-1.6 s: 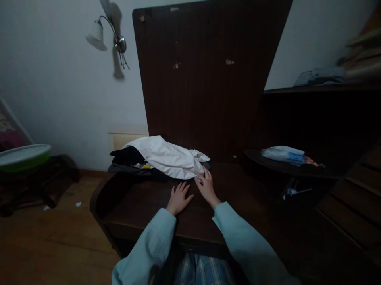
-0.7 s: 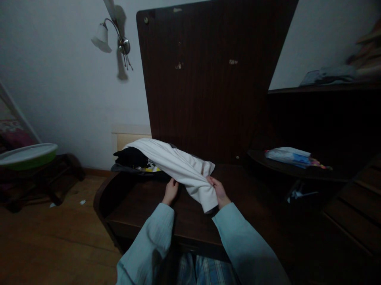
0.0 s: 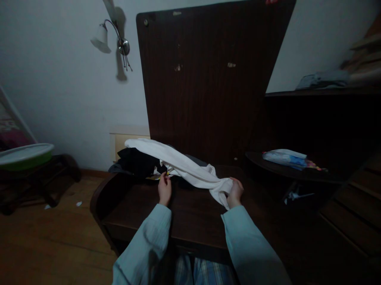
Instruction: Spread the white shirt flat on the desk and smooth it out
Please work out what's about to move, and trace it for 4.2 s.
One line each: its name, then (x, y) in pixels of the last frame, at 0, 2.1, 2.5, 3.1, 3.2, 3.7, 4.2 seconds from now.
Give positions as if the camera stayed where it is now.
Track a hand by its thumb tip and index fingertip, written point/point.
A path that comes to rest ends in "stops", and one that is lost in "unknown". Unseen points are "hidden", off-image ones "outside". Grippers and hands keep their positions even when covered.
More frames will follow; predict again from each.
white shirt: (188, 169) hidden (218, 191) (217, 190) (215, 190) (220, 190) (223, 180)
black shirt with yellow and white print: (146, 163) (175, 184) (161, 146) (166, 153) stops
left hand: (168, 179)/(167, 172) (176, 191)/(177, 188) (147, 134)/(139, 127) (184, 184)/(188, 182) (182, 185)/(186, 184) (169, 179)/(171, 177) (160, 180)/(162, 178)

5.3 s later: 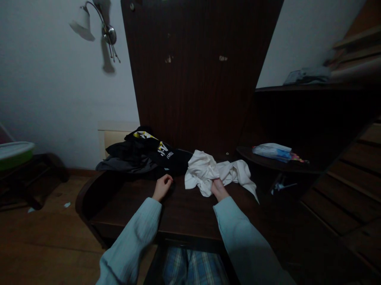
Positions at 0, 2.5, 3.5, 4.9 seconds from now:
white shirt: (211, 172) (207, 178) stops
left hand: (171, 181)/(172, 182) (177, 180)/(180, 177) (184, 188)/(188, 188) (170, 171)/(174, 172)
right hand: (208, 168)/(201, 167) (216, 169)/(221, 168) (210, 173)/(209, 175) (231, 170)/(227, 169)

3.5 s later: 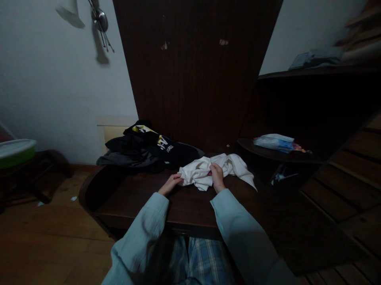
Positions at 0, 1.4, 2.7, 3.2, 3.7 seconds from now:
white shirt: (208, 170) (206, 171) (201, 181) (198, 180) (194, 200)
left hand: (185, 181)/(188, 181) (170, 164)/(174, 165) (174, 178)/(173, 175) (177, 173)/(176, 171) (183, 184)/(183, 182)
right hand: (210, 165)/(209, 168) (232, 162)/(227, 161) (208, 167)/(208, 163) (199, 170)/(202, 163) (187, 187)/(184, 178)

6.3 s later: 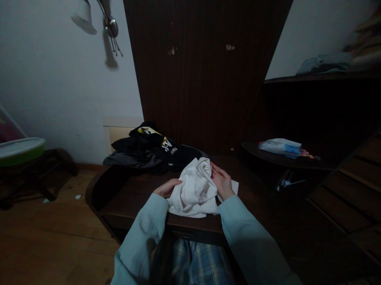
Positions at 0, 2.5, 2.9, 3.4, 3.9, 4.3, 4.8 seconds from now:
white shirt: (195, 189) (180, 232) (184, 234) (185, 234) (202, 223) (207, 217) (205, 187)
left hand: (182, 182)/(185, 183) (188, 174)/(190, 174) (189, 181)/(193, 172) (179, 177)/(181, 172) (169, 192)/(173, 177) (163, 171)/(164, 172) (159, 131)/(155, 137)
right hand: (217, 169)/(210, 164) (183, 177)/(187, 183) (185, 183)/(189, 186) (197, 186)/(194, 181) (235, 187)/(229, 179) (247, 178)/(246, 174) (266, 140)/(265, 138)

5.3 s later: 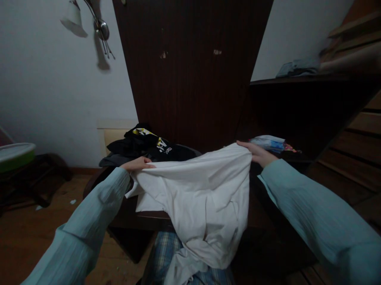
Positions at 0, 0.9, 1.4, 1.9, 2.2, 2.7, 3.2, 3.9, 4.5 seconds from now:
white shirt: (202, 202) (196, 187) (199, 205) (202, 211) (199, 212) (196, 209) (195, 209) (191, 207) (192, 207)
left hand: (156, 167)/(149, 169) (129, 138)/(128, 136) (144, 154)/(141, 155) (155, 164)/(152, 162) (150, 189)/(139, 200) (152, 195)/(148, 201) (138, 189)/(135, 192) (135, 186)/(130, 188) (130, 218)/(129, 225)
right hand: (232, 145)/(231, 148) (264, 130)/(256, 129) (247, 154)/(249, 155) (233, 163)/(234, 160) (243, 186)/(248, 192) (243, 199)/(247, 205) (248, 190)/(251, 193) (245, 184)/(247, 186) (257, 218)/(266, 224)

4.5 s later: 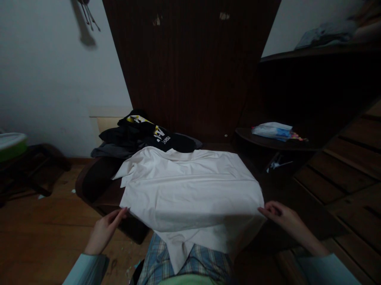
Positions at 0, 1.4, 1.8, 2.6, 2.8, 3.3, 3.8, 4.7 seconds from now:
left hand: (127, 210)/(127, 215) (114, 194)/(108, 194) (129, 193)/(128, 189) (168, 169)/(169, 161) (167, 166)/(167, 161) (167, 159)/(167, 157) (166, 163)/(167, 159) (170, 163)/(173, 162)
right hand: (259, 207)/(266, 213) (268, 185)/(267, 188) (255, 187)/(254, 186) (215, 186)/(214, 175) (205, 176)/(206, 166) unknown

